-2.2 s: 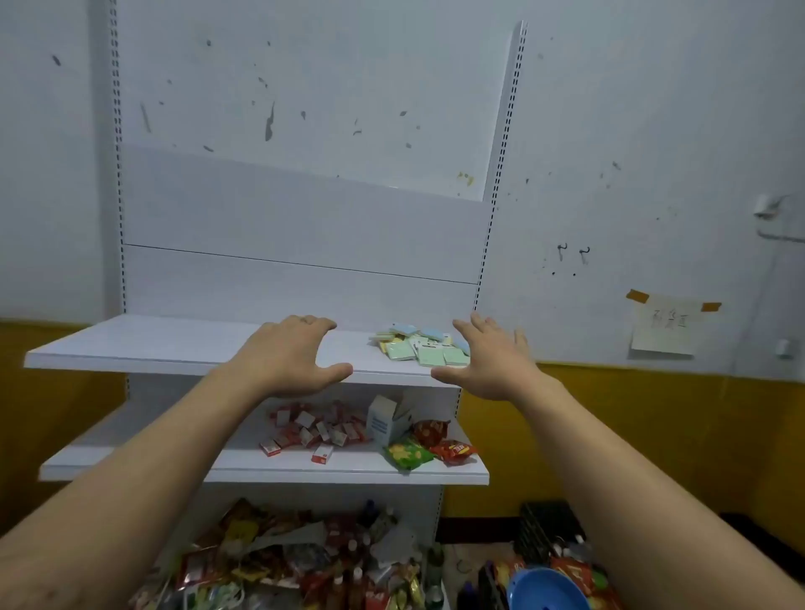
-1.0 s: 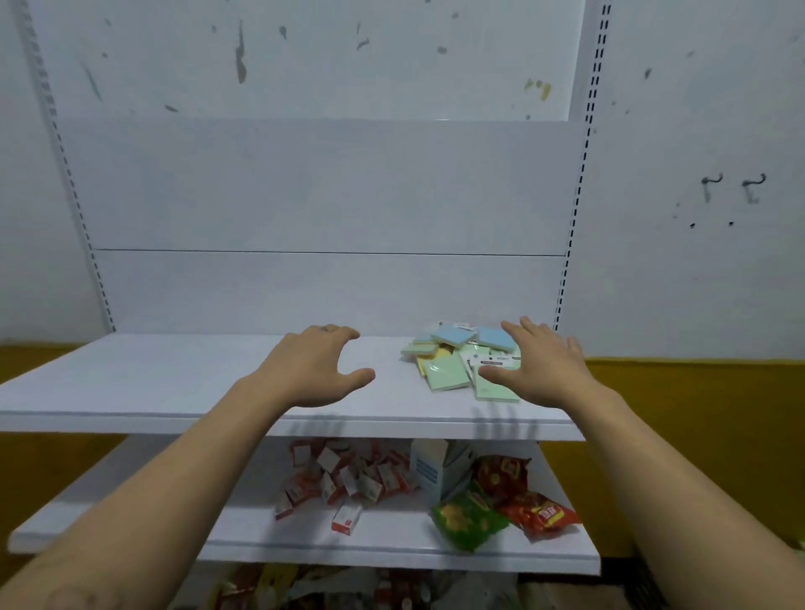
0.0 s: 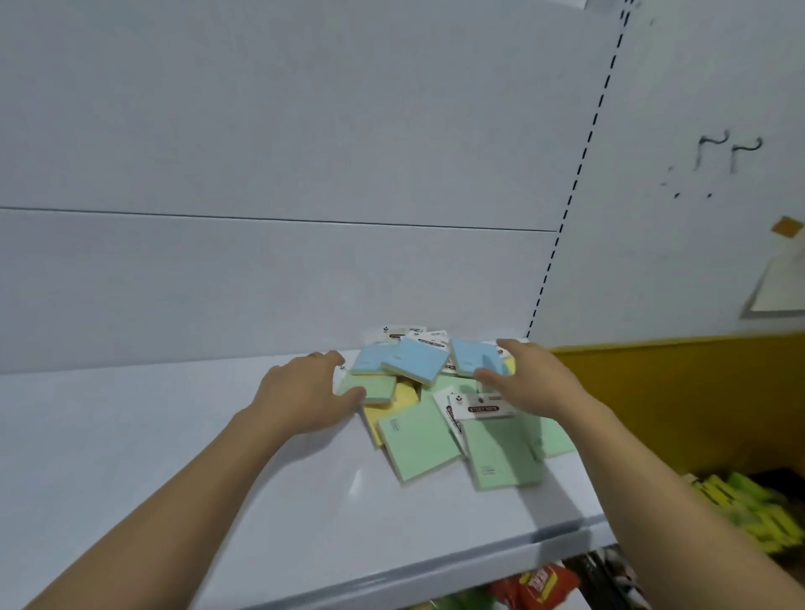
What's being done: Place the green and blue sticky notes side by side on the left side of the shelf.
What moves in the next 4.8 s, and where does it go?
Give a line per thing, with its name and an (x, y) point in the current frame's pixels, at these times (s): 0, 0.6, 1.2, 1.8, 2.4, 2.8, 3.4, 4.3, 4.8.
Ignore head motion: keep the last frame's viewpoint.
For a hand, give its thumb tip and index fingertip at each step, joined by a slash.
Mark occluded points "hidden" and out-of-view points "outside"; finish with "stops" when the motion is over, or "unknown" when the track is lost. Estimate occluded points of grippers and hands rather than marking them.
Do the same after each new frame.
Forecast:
green sticky note pack: (369, 387) (373, 390) (341, 361) (261, 314) outside outside outside outside outside
blue sticky note pack: (478, 357) (473, 357) (485, 352) (431, 278) (167, 261) outside outside outside outside
left hand: (366, 386)/(343, 354) (388, 391)/(359, 395) (334, 348)/(332, 349) (243, 323)/(236, 310) outside unknown
right hand: (477, 369)/(499, 337) (458, 356)/(494, 359) (483, 352)/(506, 345) (438, 283)/(450, 280) (179, 282)/(186, 269) outside outside outside outside

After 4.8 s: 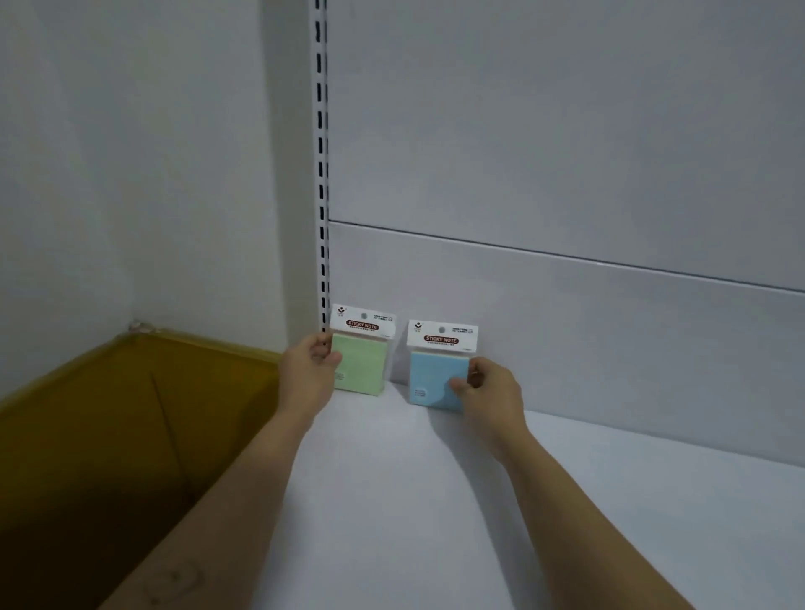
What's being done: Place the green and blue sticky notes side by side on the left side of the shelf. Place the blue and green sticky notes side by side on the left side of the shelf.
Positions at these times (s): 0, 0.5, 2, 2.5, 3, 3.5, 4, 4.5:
left hand: (335, 356)/(337, 341) (338, 348)/(332, 341) (342, 349)/(327, 342) (419, 322)/(402, 282) (670, 350)/(630, 278) outside unknown
right hand: (456, 381)/(454, 373) (447, 389)/(445, 379) (439, 384)/(455, 379) (504, 339)/(549, 284) (768, 369)/outside unknown

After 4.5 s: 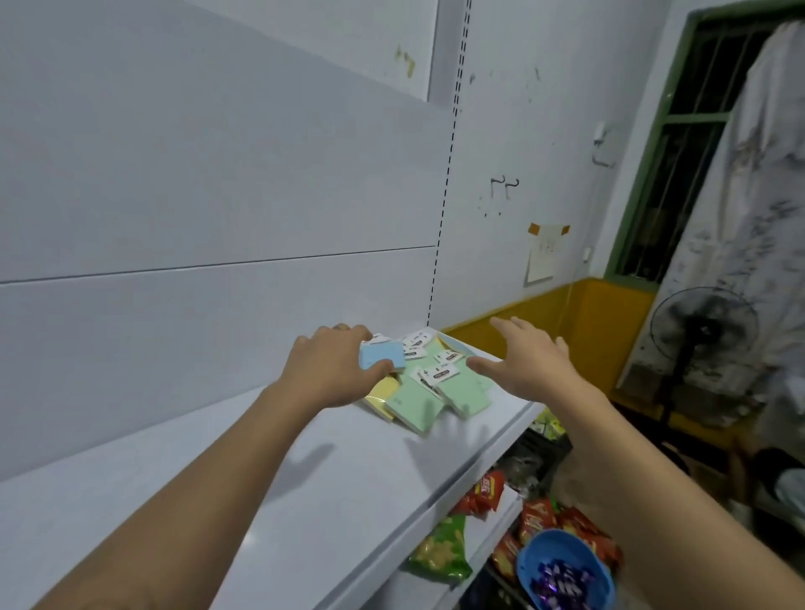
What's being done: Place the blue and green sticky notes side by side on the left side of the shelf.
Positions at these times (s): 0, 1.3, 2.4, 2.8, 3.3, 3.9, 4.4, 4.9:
blue sticky note pack: (382, 355) (393, 344) (418, 341) (417, 307) (369, 273) (218, 330) outside hidden
green sticky note pack: hidden (471, 374) (479, 352) (470, 308) (417, 266) (295, 298) (86, 361) outside
left hand: (390, 357)/(371, 332) (408, 356)/(367, 341) (406, 339)/(399, 336) (403, 316)/(398, 307) (350, 287)/(346, 278) (189, 359)/(171, 349) outside unknown
right hand: (463, 353)/(491, 311) (460, 352)/(470, 344) (482, 352)/(493, 350) (479, 316)/(480, 312) (424, 273)/(427, 269) (306, 311)/(311, 301) (117, 382)/(123, 365) outside

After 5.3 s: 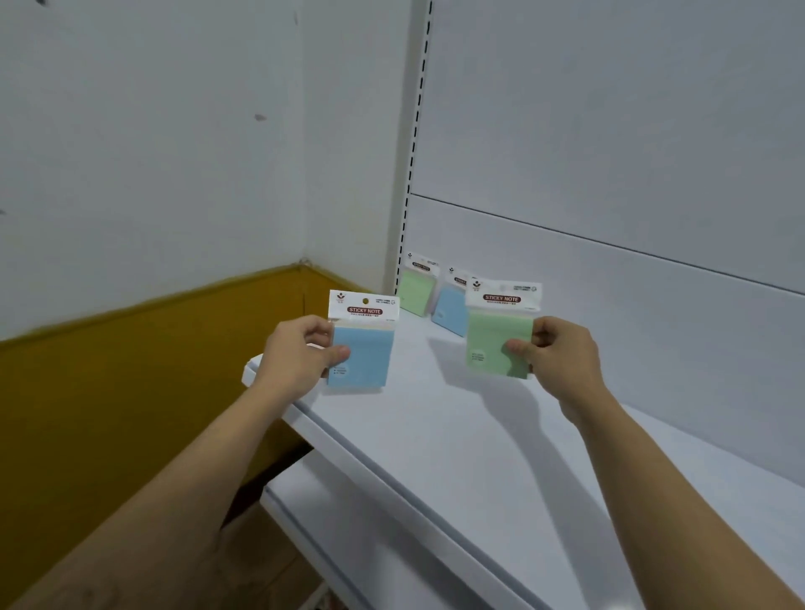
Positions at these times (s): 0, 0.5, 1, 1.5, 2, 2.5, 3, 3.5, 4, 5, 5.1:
blue sticky note pack: (360, 341) (446, 312) (451, 301) stops
green sticky note pack: (501, 330) (538, 305) (524, 317) (498, 320) (493, 332) (483, 310) (406, 287) (409, 281) (401, 278) stops
left hand: (348, 347)/(340, 335) (430, 319)/(423, 308) (440, 306)/(434, 300) (443, 301)/(434, 297) (440, 300)/(435, 293) (417, 286)/(414, 276) (388, 304)/(375, 280) (385, 306)/(373, 277) (387, 304)/(377, 275) (477, 312)/(498, 270) (501, 319)/(523, 274)
right hand: (508, 347)/(515, 339) (545, 319)/(550, 312) (528, 330)/(533, 325) (499, 336)/(502, 329) (496, 349)/(500, 342) (486, 330)/(490, 324) (409, 300)/(417, 295) (416, 292)/(439, 274) (415, 283)/(439, 259) (515, 320)/(572, 276) (538, 331)/(608, 286)

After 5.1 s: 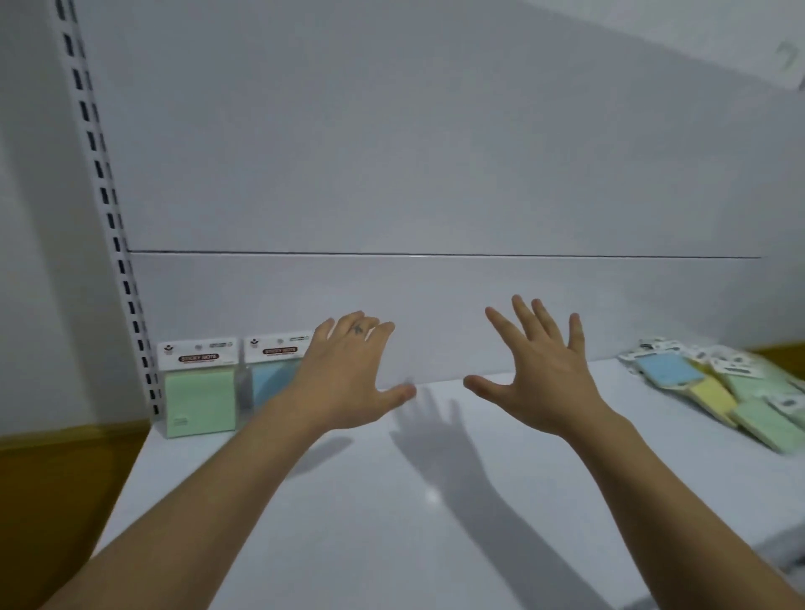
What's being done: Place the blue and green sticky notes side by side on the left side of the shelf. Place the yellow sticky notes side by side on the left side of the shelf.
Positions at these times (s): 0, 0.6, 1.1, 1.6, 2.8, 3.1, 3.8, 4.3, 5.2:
yellow sticky note pack: (712, 396) (712, 396) (712, 396) (712, 396) (712, 396) (712, 396) (735, 391) (749, 374) (725, 377)
blue sticky note pack: hidden hidden (800, 376) (800, 376) (800, 376) (800, 376) (800, 376) outside (764, 374)
left hand: (418, 377)/(394, 312) (772, 433)/(726, 355) outside outside/(799, 377) (731, 368)/(705, 352) (725, 382)/(689, 365) (732, 387)/(727, 373) (734, 374)/(737, 340) (722, 377)/(711, 363)
right hand: (465, 371)/(491, 298) outside outside outside (794, 378)/(791, 351) (797, 379)/(788, 355) (791, 386)/(781, 376) outside/(797, 368) (777, 388)/(769, 369)

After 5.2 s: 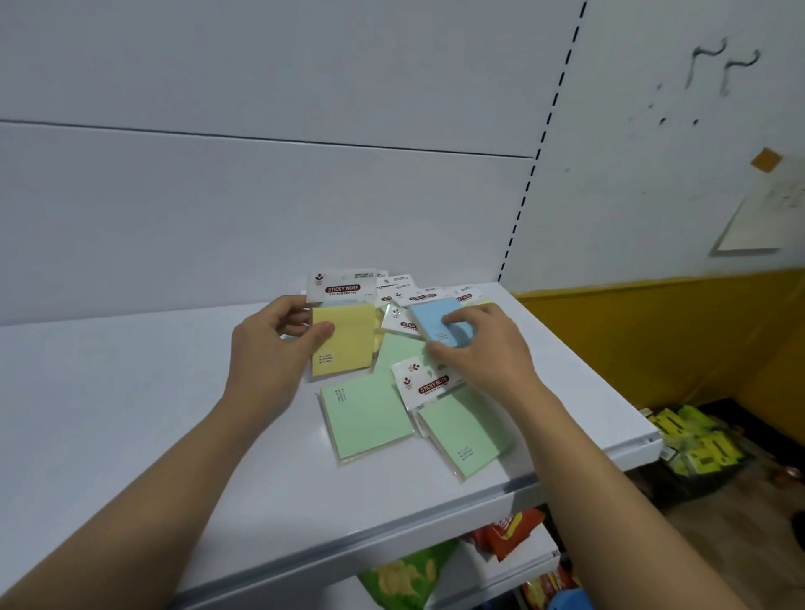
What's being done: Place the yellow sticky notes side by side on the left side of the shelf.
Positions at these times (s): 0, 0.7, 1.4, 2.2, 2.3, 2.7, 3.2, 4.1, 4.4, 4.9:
yellow sticky note pack: (342, 326) (343, 331) (288, 259) outside outside outside outside outside outside outside
yellow sticky note pack: (479, 303) (495, 312) (424, 240) outside outside outside outside outside outside outside
left hand: (328, 326)/(319, 305) (330, 356)/(324, 334) (260, 275)/(251, 252) outside outside outside outside outside outside outside
right hand: (424, 340)/(443, 312) (489, 336)/(511, 312) (428, 268)/(445, 254) (42, 260)/(57, 242) outside outside outside outside outside outside

